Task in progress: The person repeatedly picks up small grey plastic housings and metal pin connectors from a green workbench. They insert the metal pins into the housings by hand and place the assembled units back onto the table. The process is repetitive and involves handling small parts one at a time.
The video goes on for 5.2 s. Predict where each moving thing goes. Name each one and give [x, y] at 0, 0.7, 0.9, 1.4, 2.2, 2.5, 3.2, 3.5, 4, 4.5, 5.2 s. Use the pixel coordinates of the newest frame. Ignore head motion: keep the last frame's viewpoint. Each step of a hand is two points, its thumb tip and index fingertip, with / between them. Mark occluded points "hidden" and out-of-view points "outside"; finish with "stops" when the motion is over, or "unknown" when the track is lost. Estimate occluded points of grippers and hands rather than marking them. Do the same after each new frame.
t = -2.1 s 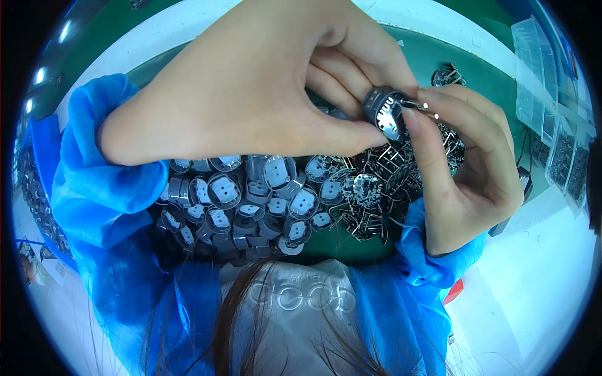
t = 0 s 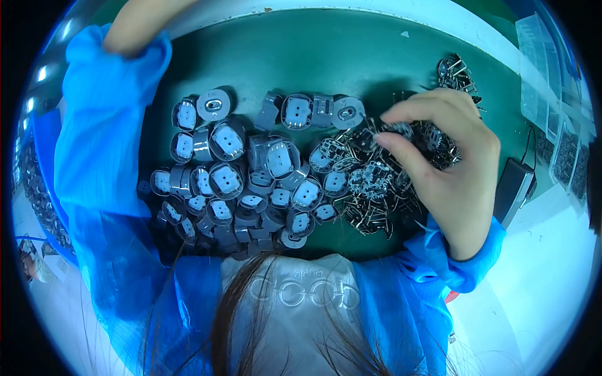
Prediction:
grey plastic housing: [347, 113] [344, 114] [360, 117] [367, 115] [390, 80] [391, 81] [391, 95] [407, 90] [399, 86] hidden hidden
metal pin connector board: [397, 132] [433, 102] [425, 92] [438, 91] [441, 97] [409, 112] [402, 104] [413, 101] [407, 103] hidden hidden
grey plastic housing: hidden hidden hidden hidden hidden hidden hidden hidden hidden [261, 83] [297, 79]
metal pin connector board: hidden hidden hidden hidden hidden hidden hidden hidden hidden [388, 59] [459, 75]
left hand: outside [325, 131]/[354, 90] [327, 114]/[353, 75] [359, 111]/[369, 101] [382, 111]/[418, 73] [395, 93]/[419, 49] [364, 121]/[398, 79] [372, 121]/[410, 85] [372, 100]/[405, 74] outside [283, 98]/[316, 85]
right hand: [393, 134]/[402, 117] [419, 134]/[445, 88] [412, 127]/[421, 89] [438, 98]/[436, 84] [436, 99]/[442, 81] [407, 108]/[424, 73] [415, 98]/[430, 83] [421, 109]/[437, 85] [406, 101]/[415, 43] [399, 80]/[411, 60] [455, 80]/[448, 41]

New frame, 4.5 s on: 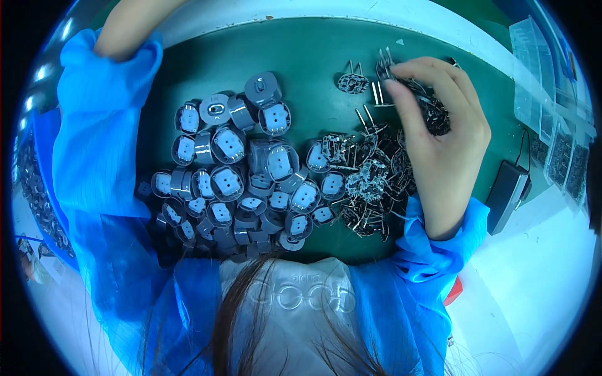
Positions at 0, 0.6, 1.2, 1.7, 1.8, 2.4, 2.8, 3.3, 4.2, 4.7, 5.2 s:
grey plastic housing: [263, 89] [299, 86] [378, 78] [378, 96] [375, 97] [379, 104] [380, 98] [384, 82] hidden hidden hidden
metal pin connector board: [387, 69] [454, 84] [413, 107] [389, 109] [383, 110] [389, 112] [390, 105] [391, 96] hidden hidden hidden
grey plastic housing: [242, 113] hidden hidden hidden hidden hidden hidden hidden [297, 81] [353, 74] [378, 80]
metal pin connector board: hidden hidden hidden hidden hidden hidden hidden hidden [412, 79] [424, 97] [404, 105]
left hand: outside [285, 104]/[318, 92] [359, 108]/[394, 80] [351, 118]/[380, 89] [340, 121]/[379, 92] [362, 134]/[383, 96] [364, 127]/[383, 92] [370, 90]/[395, 75] [274, 94]/[303, 68] [400, 119]/[386, 81] [366, 108]/[391, 85]
right hand: [397, 88]/[409, 69] [450, 89]/[444, 51] [416, 109]/[416, 76] [406, 105]/[412, 86] [397, 107]/[405, 90] [403, 106]/[412, 90] [409, 95]/[414, 85] [395, 91]/[396, 43] [413, 82]/[414, 54] [419, 97]/[437, 70] [413, 103]/[425, 82]

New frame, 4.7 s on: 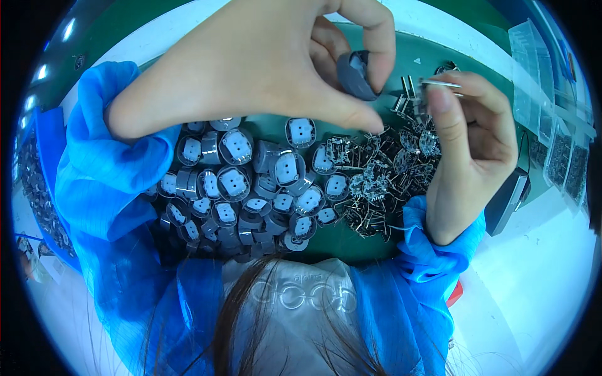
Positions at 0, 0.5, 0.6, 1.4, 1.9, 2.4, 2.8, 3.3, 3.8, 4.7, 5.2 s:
grey plastic housing: [357, 75] [380, 81] [383, 75] [379, 100] [386, 90] hidden hidden hidden hidden hidden hidden
metal pin connector board: [424, 98] [405, 106] [408, 104] [387, 105] [387, 102] hidden hidden hidden hidden hidden hidden
grey plastic housing: [300, 132] [300, 132] [300, 132] [300, 132] [300, 132] [300, 132] [300, 132] [343, 83] [381, 88] [390, 96] [386, 107]
metal pin connector board: hidden hidden hidden hidden hidden hidden [415, 101] [397, 116] [404, 96] [399, 101] [392, 111]
left hand: [401, 118]/[388, 82] [368, 108]/[393, 87] [364, 108]/[404, 78] [372, 132]/[386, 91] [384, 122]/[407, 76] outside [290, 40]/[320, 27] [326, 113]/[361, 100] [356, 116]/[395, 71] [367, 112]/[383, 76] [355, 117]/[375, 89]
right hand: [420, 97]/[436, 72] [414, 104]/[425, 83] [416, 101]/[426, 83] [399, 97]/[411, 81] [394, 108]/[407, 51] [425, 76]/[434, 57] [412, 101]/[422, 84] [400, 117]/[413, 101] [412, 88]/[424, 75] [412, 90]/[423, 80] [409, 96]/[414, 90]

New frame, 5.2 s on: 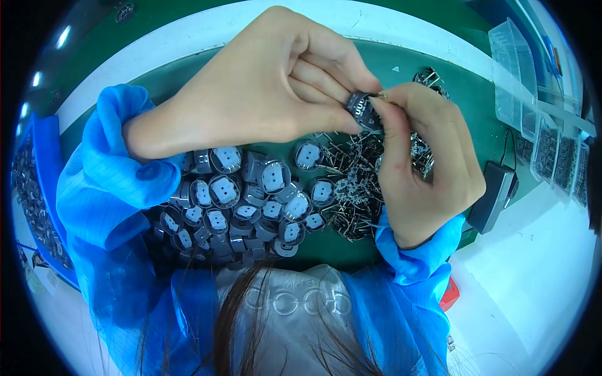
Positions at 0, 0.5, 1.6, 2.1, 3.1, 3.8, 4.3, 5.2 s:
grey plastic housing: [362, 109] [357, 91] hidden hidden hidden hidden hidden hidden
grey plastic housing: hidden hidden hidden hidden hidden hidden [346, 72] [369, 32]
left hand: [336, 121]/[353, 95] [345, 108]/[367, 87] unknown
right hand: [385, 98]/[389, 92] [355, 101]/[362, 58] [176, 261]/[154, 251] [184, 247]/[166, 241] [202, 258]/[178, 262] [207, 245]/[173, 230] [428, 75]/[424, 57] [430, 67]/[435, 57]

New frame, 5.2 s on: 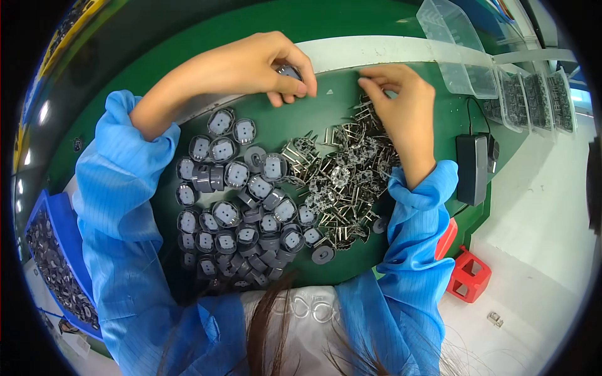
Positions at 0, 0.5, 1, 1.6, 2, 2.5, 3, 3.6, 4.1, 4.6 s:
grey plastic housing: [289, 76] [340, 101] [336, 130] [342, 113] [339, 115] [338, 101] [181, 44] [125, 92] stops
metal pin connector board: hidden hidden [347, 132] [349, 115] [346, 118] [344, 110] [185, 47] [125, 91] stops
grey plastic housing: hidden [179, 86] [179, 86] [179, 86] [179, 86] [179, 86] [179, 86] [207, 87] [305, 96] [303, 110]
metal pin connector board: hidden hidden hidden hidden hidden hidden hidden [315, 101] [325, 95] [322, 113]
left hand: [304, 98]/[312, 90] [350, 127]/[353, 101] [345, 156]/[356, 135] [328, 133]/[347, 103] [329, 136]/[348, 103] [322, 109]/[340, 94] [177, 45]/[187, 38] [203, 107]/[224, 79] [294, 112]/[316, 82] [289, 130]/[306, 95]
right hand: [366, 78]/[367, 66] [347, 88]/[356, 71] [370, 127]/[346, 105] [361, 114]/[363, 98] [364, 114]/[366, 104] [351, 109]/[348, 72] [334, 121]/[329, 98] [325, 107]/[325, 99] [337, 108]/[334, 89] [320, 126]/[325, 98]

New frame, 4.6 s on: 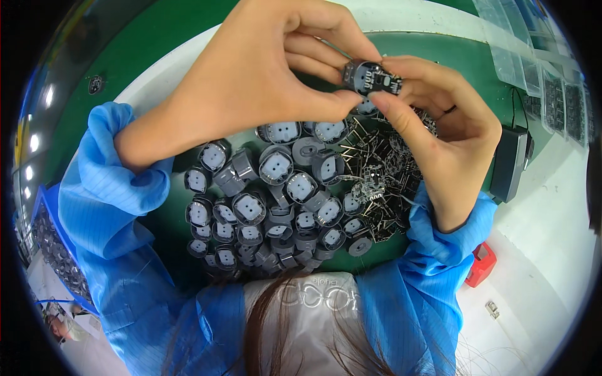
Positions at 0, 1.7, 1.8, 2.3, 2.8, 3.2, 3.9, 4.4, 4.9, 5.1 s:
grey plastic housing: [360, 76] [366, 26] hidden hidden hidden hidden hidden hidden hidden hidden
metal pin connector board: [384, 83] [372, 28] hidden hidden hidden hidden hidden hidden hidden hidden
grey plastic housing: [365, 106] [365, 106] [365, 106] [360, 97] [384, 66] [392, 83] [375, 81] hidden hidden hidden
metal pin connector board: hidden hidden hidden [430, 87] [409, 89] [401, 92] [384, 89] hidden hidden hidden
metal pin connector board: hidden hidden hidden hidden hidden hidden hidden [402, 108] [414, 88] [430, 83]
left hand: [337, 98]/[361, 57] [336, 20]/[345, 9] outside [353, 126]/[365, 86] [372, 104]/[398, 59] [379, 112]/[400, 69] [373, 110]/[387, 80] outside [313, 25]/[361, 18] [300, 82]/[347, 80]
right hand: [380, 98]/[389, 65] [410, 74]/[405, 47] [403, 101]/[403, 77] [433, 87]/[426, 83] [413, 93]/[422, 67] [419, 88]/[428, 75] [385, 88]/[393, 49] [401, 118]/[403, 89] [420, 93]/[420, 63] [438, 88]/[424, 55]

